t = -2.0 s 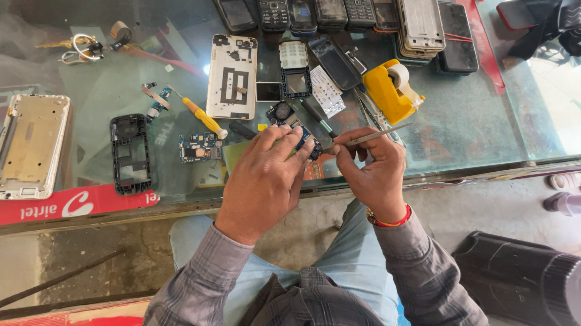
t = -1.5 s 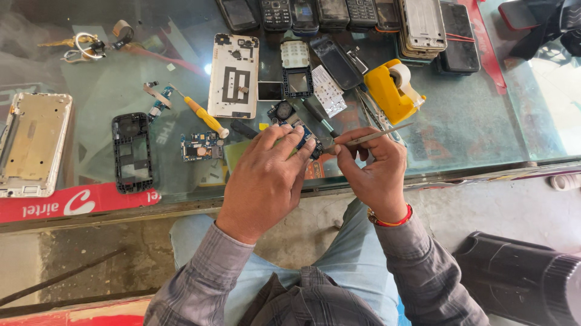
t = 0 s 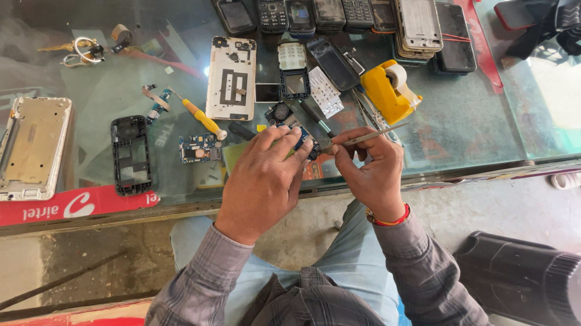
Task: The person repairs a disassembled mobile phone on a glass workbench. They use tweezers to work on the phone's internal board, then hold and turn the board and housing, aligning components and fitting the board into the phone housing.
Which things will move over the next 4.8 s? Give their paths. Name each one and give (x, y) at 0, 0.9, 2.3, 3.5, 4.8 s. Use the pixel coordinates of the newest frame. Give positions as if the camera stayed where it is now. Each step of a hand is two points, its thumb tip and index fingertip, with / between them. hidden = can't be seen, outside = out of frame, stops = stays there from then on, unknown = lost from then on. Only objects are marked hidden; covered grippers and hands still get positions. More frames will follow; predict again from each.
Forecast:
thin metal tweezers: (367, 137) (370, 148) (363, 144) stops
right hand: (337, 147)/(337, 141) (341, 149)/(340, 145) (338, 149)/(335, 150) (336, 149)/(337, 154) (338, 150)/(332, 149)

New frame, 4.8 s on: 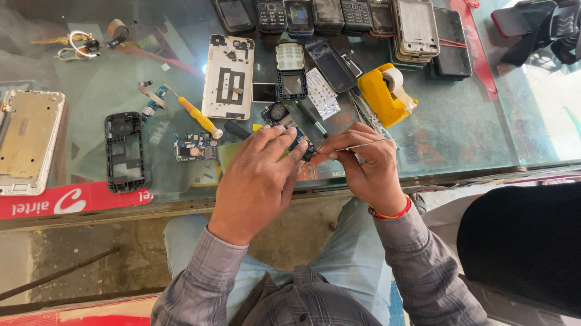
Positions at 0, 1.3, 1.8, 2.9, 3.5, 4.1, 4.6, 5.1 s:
thin metal tweezers: (357, 147) (358, 145) (355, 146) (358, 141) (352, 131) (316, 112) (322, 109) (392, 149)
long blue phone circuit board: (290, 130) (291, 130) (290, 131) (290, 135) (293, 143) stops
left hand: (297, 166)/(301, 140) (298, 165)/(302, 141) (298, 167)/(302, 141) (309, 184)/(297, 145) (312, 191)/(299, 161) (314, 186)/(305, 155) stops
right hand: (334, 152)/(327, 150) (335, 149)/(328, 147) (335, 155)/(326, 155) (340, 146)/(337, 142) (328, 135)/(329, 129) (296, 119)/(293, 115) (301, 114)/(299, 110) (360, 148)/(362, 144)

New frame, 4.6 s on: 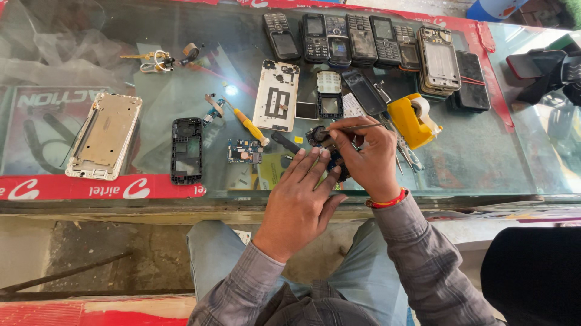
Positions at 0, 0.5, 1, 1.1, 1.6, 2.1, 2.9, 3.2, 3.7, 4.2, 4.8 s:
thin metal tweezers: (354, 128) (417, 168) (413, 174) (415, 173) (420, 173) (399, 180) (404, 189) (393, 178) (392, 178) (383, 185) (386, 184)
long blue phone circuit board: (329, 154) (328, 155) (328, 168) (328, 173) (338, 155) (335, 153) stops
left hand: (344, 195)/(336, 166) (342, 198)/(336, 169) (323, 196)/(331, 183) (319, 202)/(332, 187) (329, 168)/(338, 157) (326, 168)/(333, 158) (327, 172)/(335, 160) (329, 179)/(337, 162) (327, 185)/(339, 167) (324, 180)/(336, 162) (326, 178)/(337, 162)
right hand: (334, 131)/(333, 127) (386, 166)/(388, 161) (387, 176)/(387, 171) (386, 176)/(387, 171) (392, 171)/(395, 165) (371, 176)/(376, 169) (369, 178)/(374, 174) (364, 175)/(368, 170) (367, 175)/(368, 170) (361, 182)/(359, 177) (364, 179)/(360, 177)

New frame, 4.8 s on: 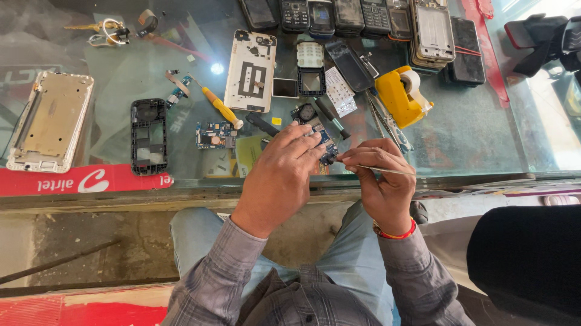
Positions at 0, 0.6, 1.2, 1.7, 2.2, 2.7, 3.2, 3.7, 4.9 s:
thin metal tweezers: (372, 168) (368, 165) (368, 162) (365, 164) (433, 137) (419, 141) (416, 144) stops
long blue phone circuit board: (317, 132) (317, 132) (316, 132) (316, 132) (316, 135) (314, 135) (308, 148) (287, 128) (297, 145)
left hand: (309, 162)/(320, 145) (311, 160)/(321, 144) (312, 160)/(321, 144) (308, 162)/(322, 142) (301, 164)/(317, 147) (341, 186)/(333, 151) (319, 191)/(330, 163) (277, 144)/(275, 125) (294, 176)/(272, 156)
right hand: (350, 163)/(345, 160) (339, 161)/(338, 157) (342, 162)/(336, 159) (339, 163)/(336, 159) (397, 133)/(404, 127) (385, 139)/(388, 133) stops

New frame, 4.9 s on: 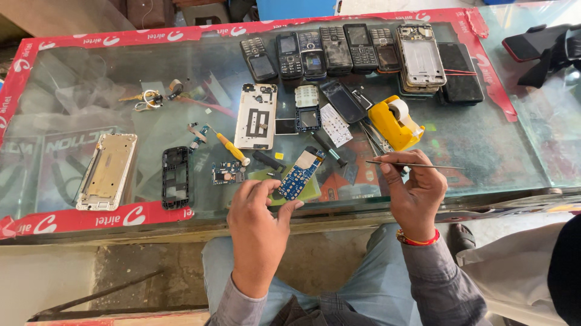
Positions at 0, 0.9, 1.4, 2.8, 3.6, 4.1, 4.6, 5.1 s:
thin metal tweezers: (414, 165) (410, 160) (404, 153) hidden (405, 159) stops
white keypad dome sheet: (340, 133) (340, 133) (340, 133) (340, 133) (335, 124) (331, 221) (293, 196) (296, 181)
left hand: (300, 202)/(278, 185) (303, 202)/(281, 181) (288, 195)/(287, 190) (284, 195)/(285, 190) (285, 194)/(286, 191) (301, 225)/(311, 215) (282, 205)/(283, 208) (283, 185)/(282, 194)
right hand: (383, 165)/(385, 158) (385, 163)/(387, 155) (392, 167)/(394, 154) (374, 165)/(373, 157) (344, 136)/(356, 135) (361, 233)/(353, 219) (348, 187)/(353, 184) (320, 182)/(303, 164)

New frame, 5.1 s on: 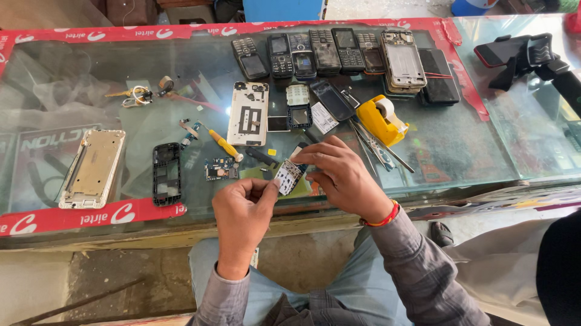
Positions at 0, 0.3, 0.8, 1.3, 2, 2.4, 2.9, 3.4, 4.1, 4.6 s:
long blue phone circuit board: (294, 168) (294, 168) (294, 168) (291, 172) (297, 174) (299, 166) (308, 150) (309, 152) stops
white keypad dome sheet: (289, 177) (289, 179) (287, 180) (288, 179) (293, 182) (291, 179) (300, 168) (303, 171) (305, 173) (308, 173)
left hand: (275, 181)/(274, 190) (277, 182)/(273, 190) (277, 182)/(270, 189) (276, 182)/(264, 185) (288, 185)/(278, 185) (279, 182)/(277, 181) (289, 175)/(285, 173) (299, 188)/(295, 168) (302, 193)/(299, 172) (292, 186)/(299, 173)
right hand: (312, 178)/(295, 159) (304, 180)/(283, 161) (308, 178)/(283, 164) (307, 185)/(280, 164) (307, 178)/(283, 160) (329, 180)/(340, 141) (306, 173)/(324, 112) (311, 163)/(324, 111) (313, 164)/(322, 115) (315, 166)/(323, 115)

